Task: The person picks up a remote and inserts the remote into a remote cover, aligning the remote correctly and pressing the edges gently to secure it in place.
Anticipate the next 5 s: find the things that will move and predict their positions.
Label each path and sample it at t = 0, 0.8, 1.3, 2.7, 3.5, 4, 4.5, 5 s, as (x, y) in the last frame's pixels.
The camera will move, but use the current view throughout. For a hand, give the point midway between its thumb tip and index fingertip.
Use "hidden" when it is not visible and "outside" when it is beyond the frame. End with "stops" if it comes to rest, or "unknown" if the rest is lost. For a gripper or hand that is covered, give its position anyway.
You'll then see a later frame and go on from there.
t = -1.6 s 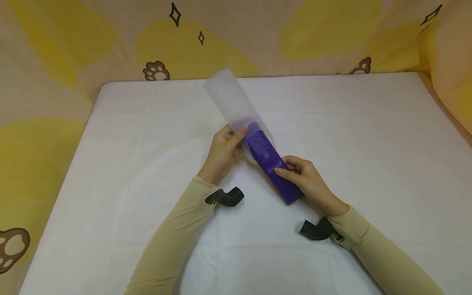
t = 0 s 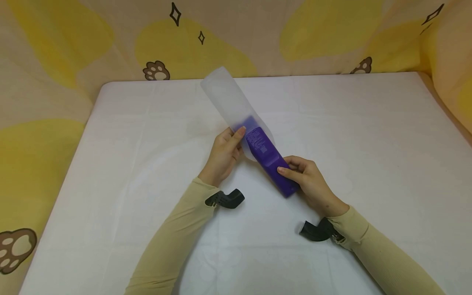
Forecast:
purple remote control: (267, 157) (267, 155) (268, 155) (269, 155) (261, 147) stops
translucent silicone remote cover: (237, 113) (242, 116) (244, 118) (248, 121) (236, 117) (234, 123) (236, 121) (239, 123)
left hand: (245, 127) (249, 129) (250, 129) (255, 132) (240, 126) (239, 126) (244, 127) (247, 129)

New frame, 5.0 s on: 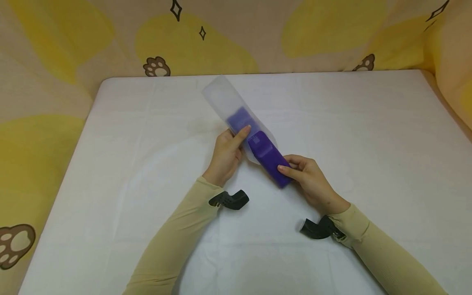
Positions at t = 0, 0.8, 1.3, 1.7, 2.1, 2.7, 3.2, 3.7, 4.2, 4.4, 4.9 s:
purple remote control: (261, 147) (262, 146) (261, 146) (262, 146) (257, 143) (251, 141) stops

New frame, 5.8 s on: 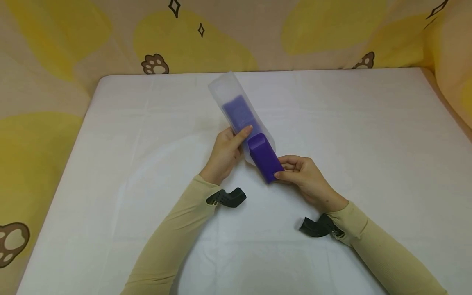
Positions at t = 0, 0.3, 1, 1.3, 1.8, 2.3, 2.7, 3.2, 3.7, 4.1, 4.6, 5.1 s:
left hand: (249, 126) (249, 127) (253, 129) (254, 129) (254, 130) (254, 130) (253, 130) (254, 130) (256, 133) (258, 135) (259, 136) (255, 132)

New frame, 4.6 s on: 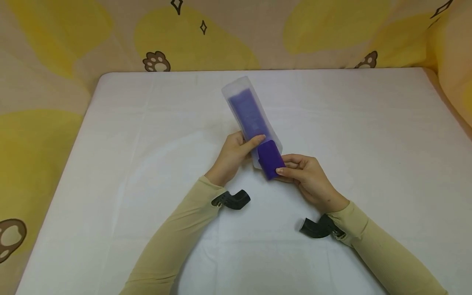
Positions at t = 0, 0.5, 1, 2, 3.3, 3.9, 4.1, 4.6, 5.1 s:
left hand: (261, 135) (258, 131) (244, 119) (251, 124) (257, 128) stops

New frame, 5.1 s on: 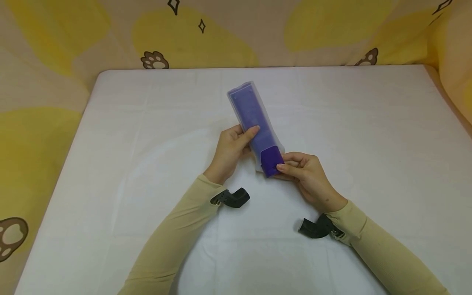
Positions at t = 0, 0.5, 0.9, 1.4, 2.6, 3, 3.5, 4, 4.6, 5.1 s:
purple remote control: (257, 131) (256, 133) (256, 133) (257, 134) (259, 136) (261, 137) (260, 139) (254, 136) (248, 130) (249, 131)
translucent silicone remote cover: (256, 127) (255, 129) (255, 129) (255, 131) (258, 134) (260, 135) (260, 137) (254, 136) (249, 130) (250, 132)
left hand: (256, 128) (254, 129) (256, 131) (262, 138) (261, 139) (263, 138) (263, 139) (258, 138) (249, 130) (250, 130)

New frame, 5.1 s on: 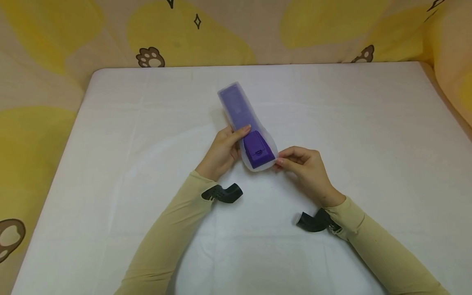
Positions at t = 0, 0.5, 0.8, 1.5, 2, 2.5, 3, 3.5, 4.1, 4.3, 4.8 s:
purple remote control: (246, 127) (247, 129) (246, 128) (251, 134) (249, 130) (248, 130) (248, 136) (245, 131) (253, 129) (256, 131) (253, 128)
translucent silicone remote cover: (247, 127) (248, 130) (248, 131) (253, 136) (251, 132) (249, 132) (250, 138) (246, 133) (253, 130) (256, 132) (253, 128)
left hand: (247, 125) (248, 128) (248, 128) (249, 132) (249, 128) (249, 129) (247, 134) (248, 132) (255, 134) (258, 135) (257, 131)
right hand: (274, 161) (273, 166) (276, 166) (273, 173) (270, 167) (271, 167) (269, 173) (267, 172) (269, 163) stops

